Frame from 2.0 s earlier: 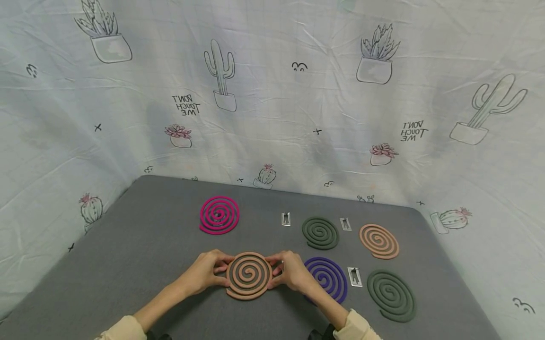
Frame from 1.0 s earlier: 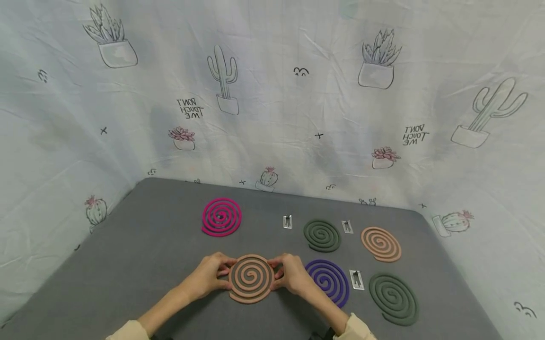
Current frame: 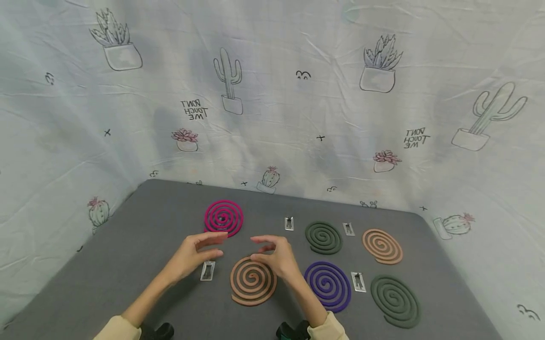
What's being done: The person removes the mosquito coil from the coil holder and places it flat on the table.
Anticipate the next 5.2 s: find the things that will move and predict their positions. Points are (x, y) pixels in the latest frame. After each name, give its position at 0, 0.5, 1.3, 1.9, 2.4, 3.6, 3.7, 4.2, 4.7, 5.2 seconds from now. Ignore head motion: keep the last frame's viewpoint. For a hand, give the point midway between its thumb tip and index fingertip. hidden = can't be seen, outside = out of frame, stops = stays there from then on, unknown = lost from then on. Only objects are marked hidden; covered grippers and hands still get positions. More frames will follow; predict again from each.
left hand: (221, 246) (207, 234) (198, 216) (202, 217) (204, 217) (204, 216) (205, 216) (208, 218) (209, 218) (213, 217)
right hand: (247, 250) (238, 238) (242, 217) (237, 219) (236, 221) (237, 221) (238, 221) (239, 221) (241, 220) (245, 220)

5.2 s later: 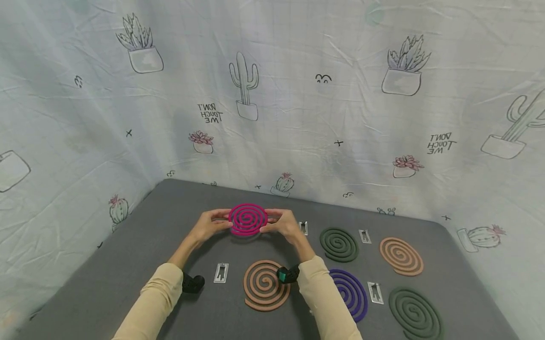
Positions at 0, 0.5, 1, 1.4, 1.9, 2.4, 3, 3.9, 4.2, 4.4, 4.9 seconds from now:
magenta spiral mosquito coil: (248, 220) (253, 221) (258, 221) (262, 223) (267, 224) (270, 226) (273, 228) stops
left hand: (228, 218) (233, 219) (239, 219) (243, 220) (247, 222) (251, 224) (254, 225) (253, 227) stops
right hand: (259, 222) (264, 222) (270, 223) (274, 224) (280, 226) (283, 228) (286, 230) (284, 233) stops

